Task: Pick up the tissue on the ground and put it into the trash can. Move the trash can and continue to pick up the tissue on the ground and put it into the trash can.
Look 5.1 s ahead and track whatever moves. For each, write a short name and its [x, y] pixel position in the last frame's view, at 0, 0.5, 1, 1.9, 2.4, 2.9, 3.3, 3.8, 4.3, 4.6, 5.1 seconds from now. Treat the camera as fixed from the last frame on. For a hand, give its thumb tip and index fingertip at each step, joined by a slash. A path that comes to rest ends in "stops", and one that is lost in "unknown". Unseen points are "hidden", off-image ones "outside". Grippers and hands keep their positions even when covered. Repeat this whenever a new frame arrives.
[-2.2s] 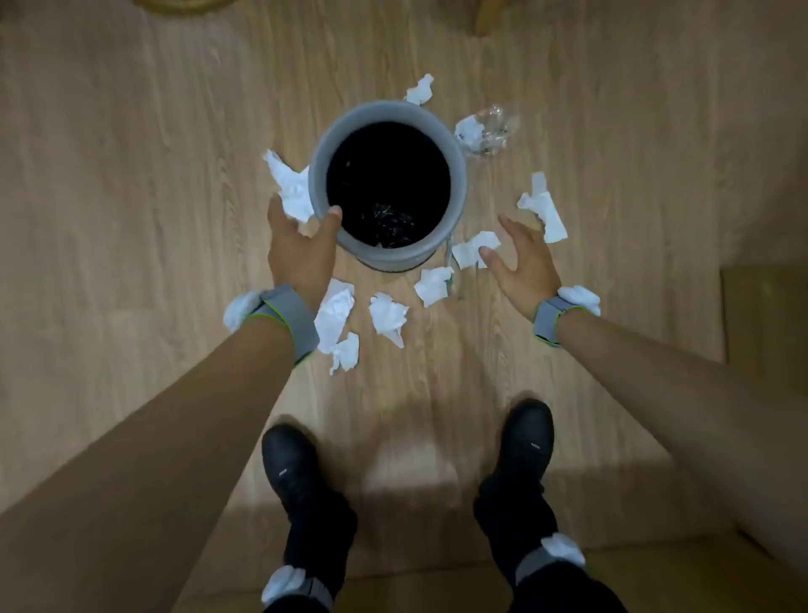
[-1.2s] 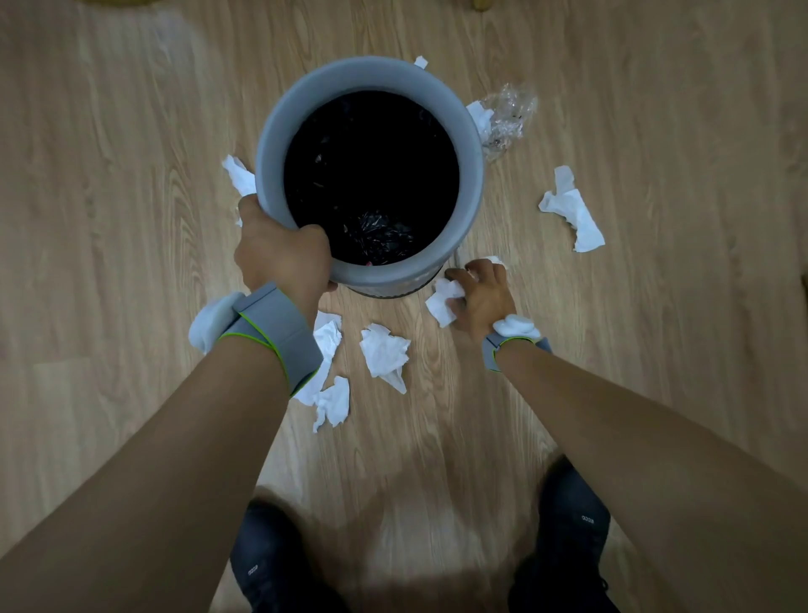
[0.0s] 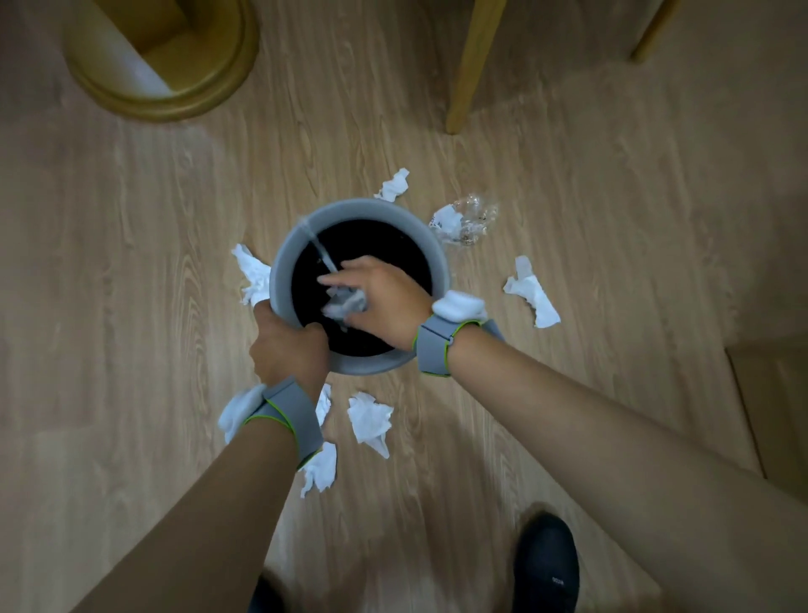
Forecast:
white tissues with a straw wrapper: [342, 300] [375, 309] [375, 309] hidden hidden hidden hidden hidden hidden hidden hidden
clear plastic wrapper with white paper: [462, 221] [462, 221] [421, 247] [326, 307] [367, 315] stops
long white tissue strip: [532, 293] [532, 293] [532, 293] [532, 293] [532, 293] [532, 293] [490, 311] hidden hidden hidden [446, 350]
crumpled white tissue: [370, 422] [370, 422] [370, 422] [370, 422] [370, 422] [370, 422] [370, 422] [370, 422] [362, 429] [384, 437] [431, 435]
small torn white tissue: [319, 468] [319, 468] [319, 468] [319, 468] [319, 468] [319, 468] [319, 468] [319, 468] [319, 468] [325, 467] [357, 452]
right hand: [348, 314]/[328, 280] [448, 214]/[474, 187] [436, 250]/[442, 242] [330, 253]/[322, 244] [458, 180]/[449, 175] [496, 292]/[526, 272] [495, 312]/[490, 316] [345, 439]/[341, 403] [294, 495]/[302, 426] [344, 464]/[334, 454] [461, 369]/[443, 365]

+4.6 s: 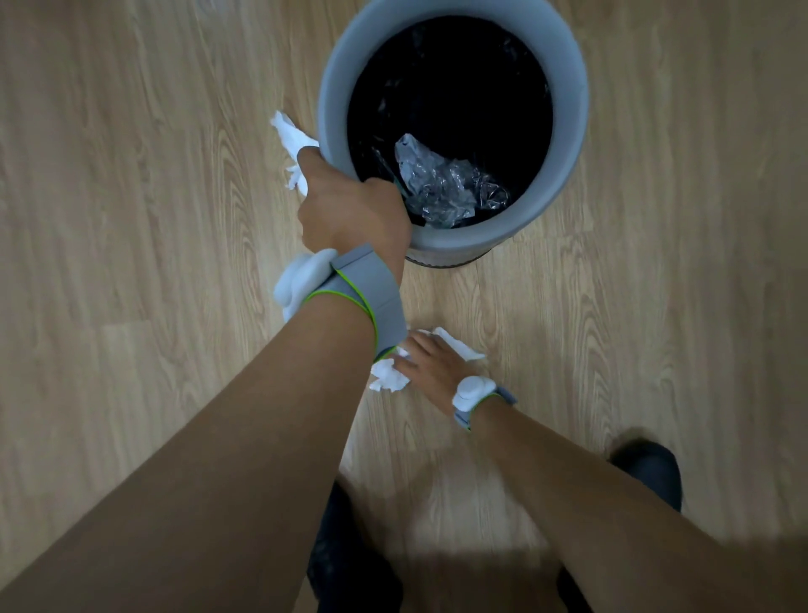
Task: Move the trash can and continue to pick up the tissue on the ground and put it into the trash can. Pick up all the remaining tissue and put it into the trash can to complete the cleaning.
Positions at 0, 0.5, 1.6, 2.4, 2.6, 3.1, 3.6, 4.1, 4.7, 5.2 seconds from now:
gray trash can: [452, 126] [446, 121] [446, 128] [712, 90] [701, 92] [686, 92] [675, 93] [625, 144] [631, 153] [624, 155]
long white tissue strip: hidden [562, 224] [767, 49] stops
crumpled white tissue: [454, 345] [512, 345] [512, 345] [512, 345] [512, 345] [512, 345] [529, 350] [503, 34] [666, 146] hidden
small torn white tissue: [389, 373] [426, 359] [426, 359] [426, 359] [426, 359] [426, 359] [448, 267] [508, 15] hidden hidden
left hand: [354, 186]/[326, 159] [355, 191]/[329, 170] [359, 187]/[336, 171] [630, 57]/[574, 55] [477, 183]/[427, 192] [507, 342]/[438, 330] [519, 349]/[523, 343] [517, 11]/outside [688, 27]/outside [364, 142]/[299, 121]
right hand: [409, 371]/[398, 360] [569, 260]/[545, 254] outside outside outside outside outside [778, 105]/[801, 5] [749, 114]/[762, 36] [770, 39]/[764, 37]

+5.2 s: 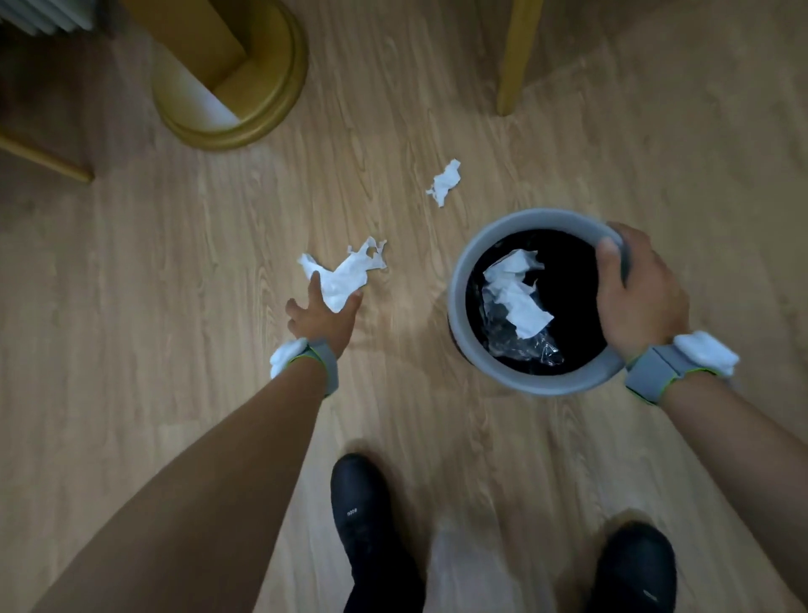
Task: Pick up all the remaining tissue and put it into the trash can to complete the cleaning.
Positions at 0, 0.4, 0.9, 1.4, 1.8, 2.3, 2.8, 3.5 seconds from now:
gray trash can: [540, 301] [496, 282] [494, 284] [500, 284] [499, 285] [498, 285] [499, 283] [457, 289]
large ragged white tissue: [341, 277] [341, 277] [369, 253] [486, 206] [483, 286] stops
small twisted white tissue: [444, 182] [444, 182] [444, 182] [444, 182] [444, 182] [444, 182] [417, 212] hidden
left hand: [362, 289]/[315, 275] [388, 263]/[346, 246] [363, 261]/[359, 260] [489, 228]/[499, 204] [458, 128]/[443, 84] [447, 202]/[475, 175] [422, 212]/[417, 220] [476, 334]/[481, 288]
right hand: [609, 240]/[615, 226] [568, 218]/[565, 212] [569, 218]/[563, 210] [564, 216]/[563, 207] [564, 219]/[566, 217] [565, 216]/[568, 193] [564, 216]/[567, 201] [528, 241]/[529, 222]

